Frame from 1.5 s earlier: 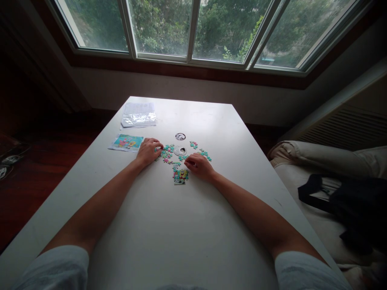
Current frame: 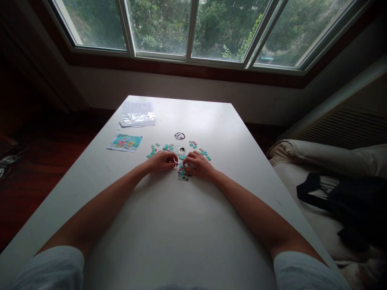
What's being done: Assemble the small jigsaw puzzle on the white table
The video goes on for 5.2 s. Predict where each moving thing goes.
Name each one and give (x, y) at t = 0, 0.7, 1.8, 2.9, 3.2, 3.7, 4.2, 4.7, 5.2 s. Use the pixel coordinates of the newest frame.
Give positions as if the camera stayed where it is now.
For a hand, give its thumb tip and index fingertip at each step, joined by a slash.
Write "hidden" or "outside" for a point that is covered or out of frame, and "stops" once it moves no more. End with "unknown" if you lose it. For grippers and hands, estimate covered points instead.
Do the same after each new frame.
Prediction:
left hand: (175, 165)/(177, 164) (175, 164)/(180, 165) (177, 166)/(180, 166) (177, 156)/(175, 154) (177, 157)/(176, 154) (179, 165)/(178, 165) (177, 167)/(177, 167) stops

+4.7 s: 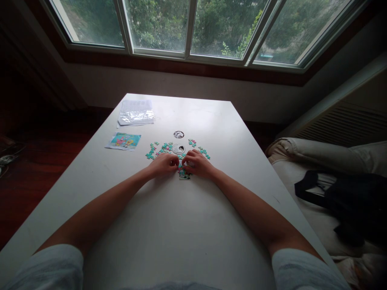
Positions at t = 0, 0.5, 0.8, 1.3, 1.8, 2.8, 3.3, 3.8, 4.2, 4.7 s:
teal puzzle piece: hidden hidden hidden hidden hidden (161, 149) (167, 148) (180, 156) stops
left hand: (177, 166)/(177, 168) (177, 165)/(178, 167) (174, 160)/(180, 158) (172, 155)/(173, 154) (164, 150)/(167, 149) (165, 151)/(164, 149) (167, 150)/(169, 147) (179, 158)/(179, 158) (182, 159)/(178, 158) (181, 157)/(178, 154)
right hand: (184, 167)/(183, 165) (185, 165)/(183, 164) (188, 159)/(184, 157) (189, 158)/(186, 156) (191, 157)/(190, 156) (191, 156)/(190, 156) (191, 156)/(190, 156) (183, 161)/(183, 159) (182, 160)/(184, 161) (183, 160)/(185, 162)

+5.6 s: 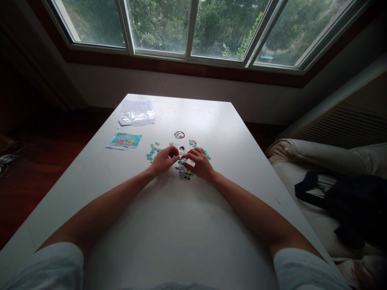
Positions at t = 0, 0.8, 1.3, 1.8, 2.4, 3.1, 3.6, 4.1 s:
left hand: (179, 157)/(179, 156) (178, 156)/(178, 157) (179, 165)/(182, 166) (179, 167)/(183, 167) (180, 168)/(184, 167) (181, 170)/(188, 167) (181, 170)/(185, 170) (182, 166)/(185, 166)
right hand: (182, 163)/(182, 159) (182, 164)/(183, 160) (187, 167)/(187, 163) (187, 166)/(187, 163) (186, 165)/(186, 162) (196, 152)/(194, 153) (205, 146)/(201, 144) (194, 152)/(189, 147)

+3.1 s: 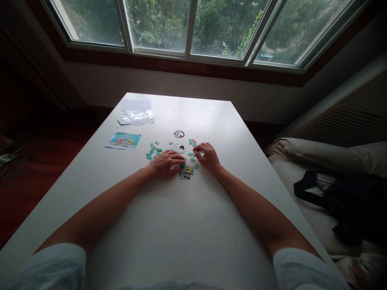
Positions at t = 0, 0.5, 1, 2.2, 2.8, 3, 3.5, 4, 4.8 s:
bunch of loose puzzle pieces: (195, 151) (195, 151) (195, 153) (194, 153) (195, 158) (196, 159) (195, 156) (193, 156) (193, 153)
bunch of loose puzzle pieces: (154, 151) (154, 151) (154, 151) (162, 154) stops
left hand: (181, 169)/(187, 167) (180, 170)/(185, 169) (181, 165)/(184, 166) (175, 157)/(174, 143) (174, 158)/(176, 145) (175, 158)/(176, 145) (174, 156)/(172, 144) stops
right hand: (195, 151)/(194, 152) (204, 145)/(201, 143) (194, 151)/(189, 147) (185, 153)/(184, 142) (188, 162)/(184, 148) (190, 164)/(185, 150) (200, 163)/(198, 149) (191, 165)/(191, 150) (193, 156)/(193, 144)

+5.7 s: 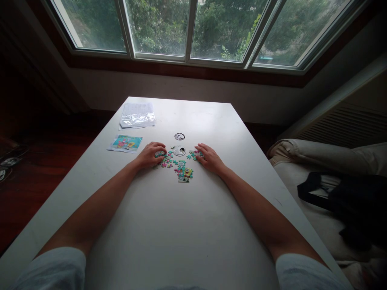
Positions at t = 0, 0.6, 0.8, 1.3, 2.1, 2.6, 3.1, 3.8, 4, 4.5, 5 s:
teal and yellow puzzle piece: hidden hidden hidden hidden hidden hidden hidden (165, 156) (165, 155) (171, 153) (183, 160)
left hand: (163, 157)/(167, 155) (163, 155)/(165, 155) (164, 154)/(167, 153) (155, 149)/(157, 147) (165, 153)/(166, 152) (166, 155)/(167, 153) (166, 156)/(169, 154) (166, 158)/(168, 156) (165, 158)/(167, 155) (171, 154)/(172, 151) (184, 161)/(180, 159)
right hand: (197, 156)/(195, 147) (196, 157)/(194, 148) (196, 157)/(194, 148) (196, 157)/(194, 148) (196, 157)/(194, 148) (196, 157)/(194, 148) (196, 157)/(194, 148) (196, 157)/(194, 148) (196, 157)/(194, 148) (199, 151)/(196, 148) (184, 162)/(186, 163)

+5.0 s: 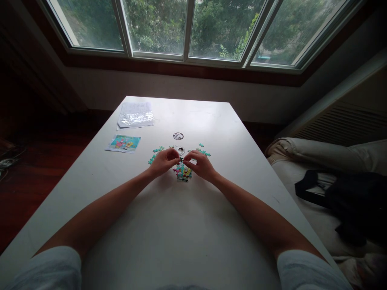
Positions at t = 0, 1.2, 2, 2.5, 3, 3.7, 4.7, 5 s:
teal and yellow puzzle piece: (181, 160) (190, 172) stops
left hand: (182, 161)/(179, 159) (183, 182)/(188, 179) (183, 184)/(191, 177) (183, 185)/(191, 176) (184, 184)/(191, 175) (171, 158)/(172, 156) (172, 161)/(175, 161) (172, 162)/(176, 159)
right hand: (183, 162)/(184, 163) (194, 171)/(195, 172) (193, 172)/(195, 173) (193, 174)/(194, 173) (192, 173)/(195, 172) (193, 171)/(195, 172) stops

